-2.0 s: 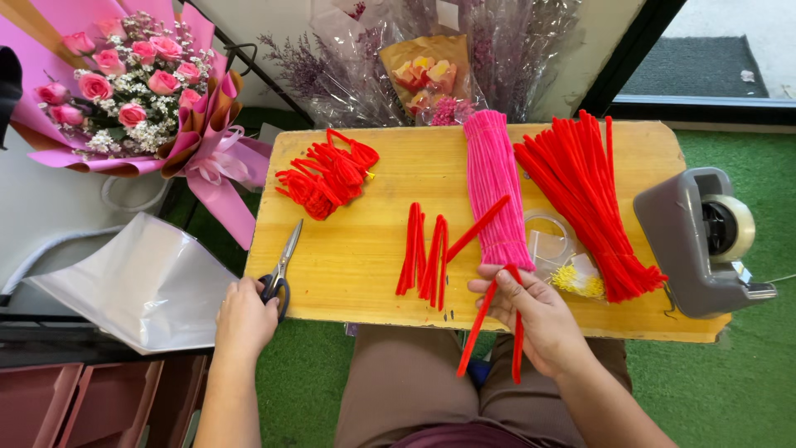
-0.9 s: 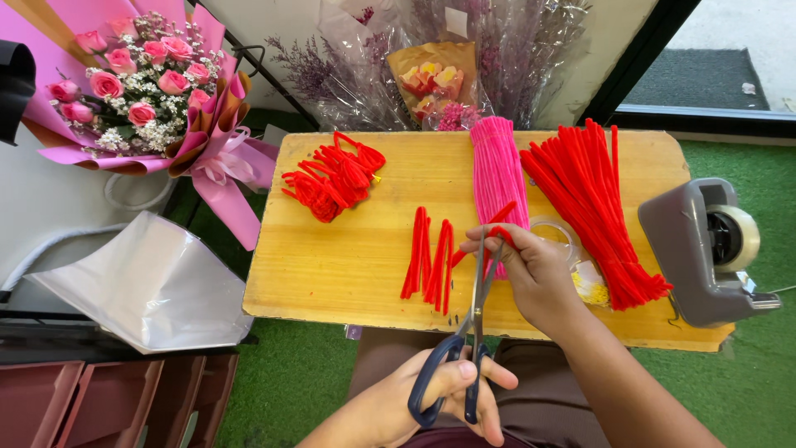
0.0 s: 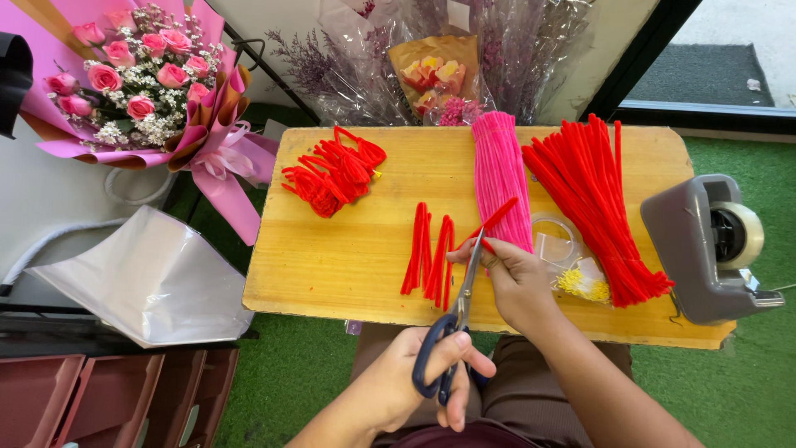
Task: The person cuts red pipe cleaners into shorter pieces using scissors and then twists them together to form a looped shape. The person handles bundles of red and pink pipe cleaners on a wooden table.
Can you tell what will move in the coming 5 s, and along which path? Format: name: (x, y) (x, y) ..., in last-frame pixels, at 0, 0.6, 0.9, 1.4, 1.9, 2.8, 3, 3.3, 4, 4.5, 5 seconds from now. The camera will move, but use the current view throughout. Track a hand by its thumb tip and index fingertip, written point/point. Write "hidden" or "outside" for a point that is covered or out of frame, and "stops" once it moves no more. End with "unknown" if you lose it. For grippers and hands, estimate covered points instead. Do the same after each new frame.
scissors with dark blue handles: (461, 307) (346, 258) (339, 257) (373, 257) (379, 201) (422, 196) (438, 195) (455, 197) (445, 281) (446, 275) (448, 270)
folded red pipe cleaner: (483, 244) (396, 227) (364, 239) stops
folded red pipe cleaner: (417, 249) (417, 249) (417, 249) (409, 233) (423, 219) (450, 237) (462, 231) (471, 237) (480, 232) (483, 238) (485, 263)
left hand: (468, 335)/(490, 373) (356, 292)/(392, 298) (353, 290)/(383, 296) (389, 288)/(411, 295) (429, 216)/(405, 212) (454, 229)/(440, 219) (447, 235)/(433, 224) (453, 236)/(441, 223) (452, 314)/(471, 345) (447, 309)/(465, 348) (445, 298)/(467, 345)
right hand: (480, 249)/(461, 253) (414, 208)/(402, 213) (415, 205)/(428, 182) (416, 207)/(424, 200) (428, 200)/(437, 182) (459, 222)/(463, 202) (468, 231)/(470, 213) (460, 232)/(464, 217) (483, 221)/(479, 192) (485, 224)/(473, 207) (482, 248)/(473, 251)

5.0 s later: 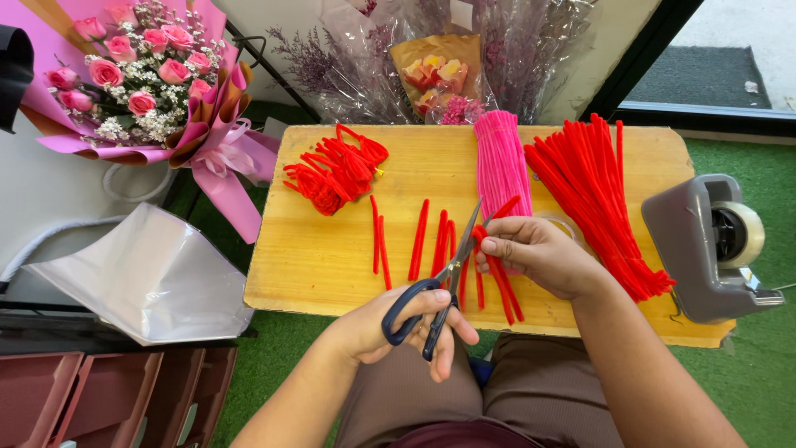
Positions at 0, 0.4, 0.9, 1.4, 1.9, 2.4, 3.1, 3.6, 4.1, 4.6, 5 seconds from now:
scissors with dark blue handles: (453, 268) (453, 267) (454, 267) (459, 272) (445, 279) (356, 253) (422, 225) (412, 227) (423, 238) (464, 278) (456, 265)
folded red pipe cleaner: (490, 261) (488, 256) (484, 256) (484, 242) (467, 244) (384, 227) (395, 227) stops
folded red pipe cleaner: (439, 245) (439, 245) (439, 245) (439, 245) (439, 245) (439, 245) (431, 260) (439, 231) (481, 219) (482, 216) (473, 228)
left hand: (450, 296)/(472, 343) (448, 298)/(470, 347) (453, 298)/(474, 342) (461, 306)/(476, 349) (453, 311)/(469, 356) (369, 272)/(394, 297) (420, 257)/(406, 250) (417, 258)/(405, 248) (450, 274)/(427, 267) (471, 311)/(500, 353) (464, 295)/(492, 339)
right hand: (486, 247)/(477, 249) (481, 245)/(474, 246) (474, 262)/(454, 231) (481, 244)/(469, 252) (467, 248)/(451, 256) (383, 201)/(407, 203) (439, 234)/(445, 220) (441, 219)/(447, 207) (463, 229)/(464, 217) (474, 222)/(460, 223) (469, 239)/(458, 241)

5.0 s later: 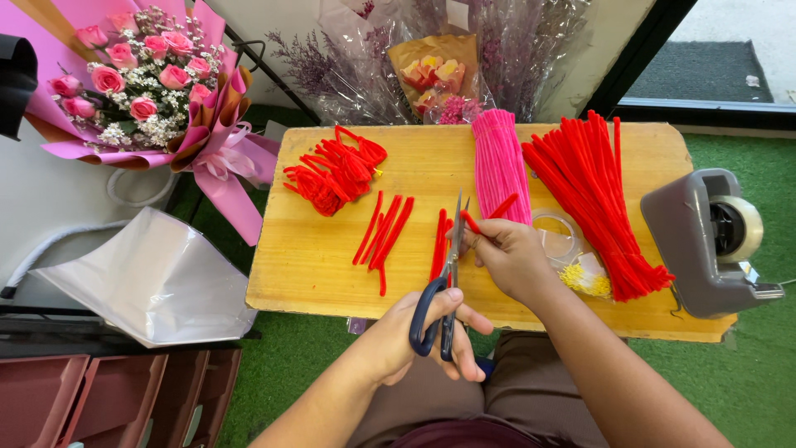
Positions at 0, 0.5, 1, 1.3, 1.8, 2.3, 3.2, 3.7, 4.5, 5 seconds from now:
scissors with dark blue handles: (451, 263) (386, 247) (371, 252) (402, 258) (416, 252) (415, 234) (406, 218) (442, 197) (468, 264) (463, 257)
folded red pipe cleaner: (468, 225) (428, 239) (418, 230) (418, 230) (418, 230) hidden hidden hidden hidden hidden
folded red pipe cleaner: (438, 246) (438, 246) (438, 246) (430, 257) (442, 246) (438, 236) (465, 229) (490, 216) (493, 208) (483, 218)
left hand: (460, 292)/(488, 335) (398, 269)/(429, 297) (381, 273)/(413, 296) (418, 276)/(442, 299) (434, 260)/(443, 263) (431, 243)/(438, 241) (423, 241)/(416, 232) (466, 231)/(450, 219) (474, 293)/(502, 337) (473, 283)/(494, 333)
right hand: (466, 237)/(455, 239) (425, 235)/(417, 245) (442, 216)/(464, 211) (445, 219)/(452, 229) (440, 222)/(452, 222) (433, 218)/(444, 216) (467, 215)/(470, 209) (491, 226)/(487, 216) (486, 214)/(470, 209) (476, 228)/(462, 228)

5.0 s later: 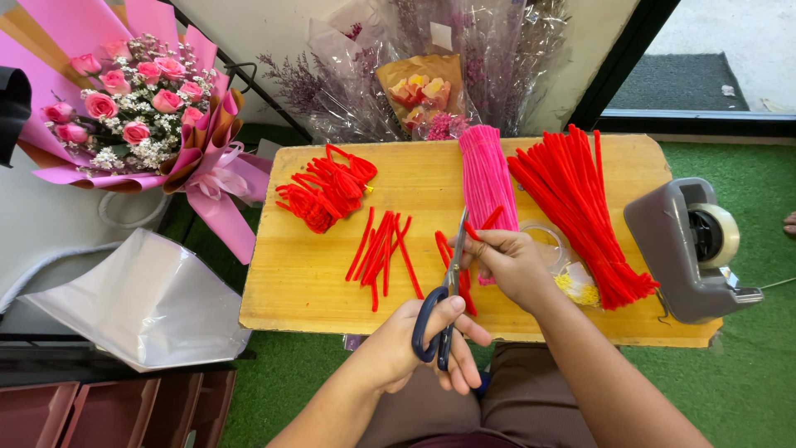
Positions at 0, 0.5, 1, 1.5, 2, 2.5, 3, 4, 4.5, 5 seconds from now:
scissors with dark blue handles: (453, 271) (377, 260) (390, 267) (428, 282) (442, 286) (438, 282) (386, 266) (405, 236) (435, 210) (454, 277)
folded red pipe cleaner: (470, 233) (407, 249) (412, 258) (412, 258) (412, 258) (412, 258) hidden hidden hidden hidden
folded red pipe cleaner: (448, 258) (455, 269) (460, 279) (460, 247) (468, 247) (469, 260) (429, 267) hidden hidden hidden
folded red pipe cleaner: (491, 219) (491, 219) (491, 219) (491, 219) (491, 219) (491, 219) (491, 219) (471, 247) (483, 234) (482, 222)
left hand: (463, 297)/(486, 346) (387, 279)/(421, 309) (401, 290)/(432, 314) (436, 312)/(464, 339) (450, 315)/(474, 351) (448, 302)/(469, 345) (398, 286)/(426, 315) (451, 267)/(432, 245) (462, 257)/(449, 238) (466, 309)/(500, 337)
right hand: (465, 242)/(452, 242) (395, 234)/(397, 250) (440, 246)/(451, 240) (454, 226)/(456, 219) (459, 237)/(455, 228) (453, 248)/(455, 243) (411, 250)/(412, 248) (477, 226)/(486, 219) (487, 249)/(480, 229) (485, 221)/(487, 208)

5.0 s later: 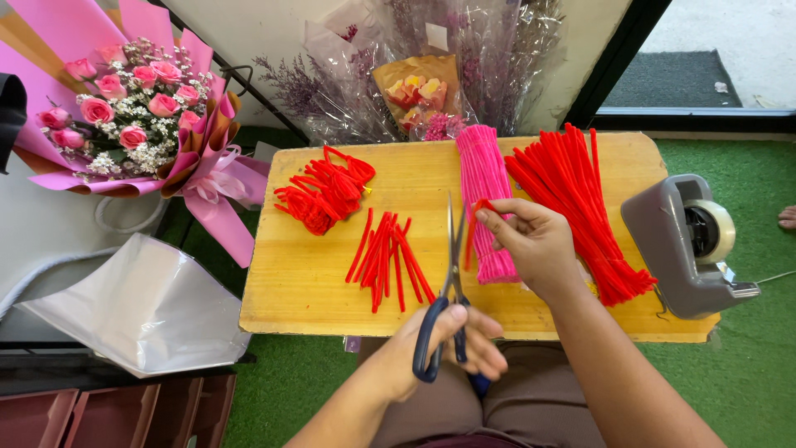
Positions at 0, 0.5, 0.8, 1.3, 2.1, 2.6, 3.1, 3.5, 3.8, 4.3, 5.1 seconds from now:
scissors with dark blue handles: (453, 276) (458, 271) (454, 275) (407, 285) (409, 286) (416, 275) (365, 280) (293, 282) (300, 279) (298, 287) (307, 281)
large bundle of red pipe cleaners: (580, 212) (580, 212) (580, 212) (580, 212) (580, 212) (580, 212) (580, 212) (580, 212) (578, 207) (582, 208) (609, 190)
folded red pipe cleaner: (479, 221) (473, 228) (470, 231) (419, 253) (420, 254) (430, 254) (423, 240) (443, 238) stops
left hand: (465, 308)/(499, 336) (467, 299)/(500, 342) (465, 300)/(487, 346) (416, 306)/(442, 349) (419, 306)/(446, 347) (424, 291)/(452, 333) (380, 282)/(400, 309) (303, 297)/(297, 321) (306, 308)/(288, 311) (298, 317)/(281, 313) (537, 207)/(529, 192)
right hand: (482, 221)/(484, 207) (474, 232)/(473, 225) (468, 236)/(468, 230) (419, 254)/(415, 250) (420, 256)/(419, 252) (429, 255)/(426, 248) (421, 230)/(425, 230) (424, 249)/(435, 209) (576, 253)/(611, 210) (595, 257)/(613, 251) (597, 264)/(610, 242)

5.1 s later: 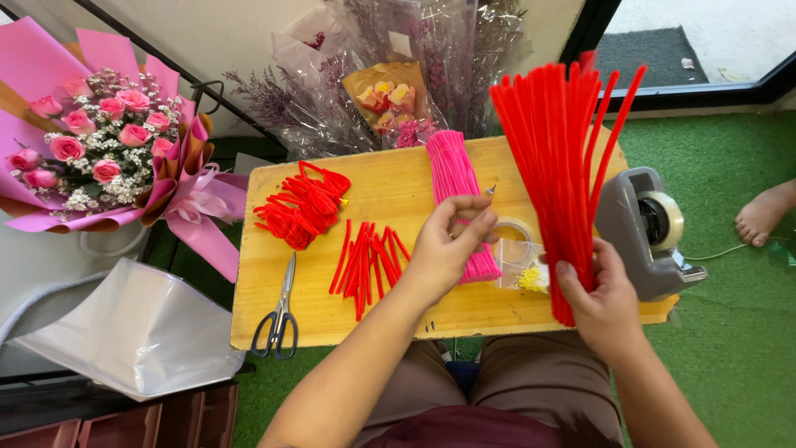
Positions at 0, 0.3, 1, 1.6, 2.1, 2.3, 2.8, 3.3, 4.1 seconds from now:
large bundle of red pipe cleaners: (562, 193) (537, 204) (537, 209) (539, 209) (537, 210) (537, 210) (541, 210) (538, 212) (527, 217)
small bunch of long red pipe cleaners: hidden (479, 184) (461, 210) (458, 213) (472, 204) (475, 205) (469, 207) (463, 217) (451, 181)
left hand: (493, 218)/(487, 202) (510, 205)/(502, 198) (514, 212)/(499, 205) (506, 214)/(499, 204) (509, 217)/(506, 217) (518, 223)/(509, 224) (510, 226)/(500, 222) (517, 226)/(510, 224) (473, 188)/(492, 201)
right hand: (556, 263)/(569, 240) (539, 277)/(554, 249) (527, 287)/(549, 256) (540, 282)/(545, 258) (539, 287)/(544, 259) (535, 288)/(542, 259) (540, 287)/(542, 261) (533, 293)/(544, 264) (506, 300)/(527, 271)

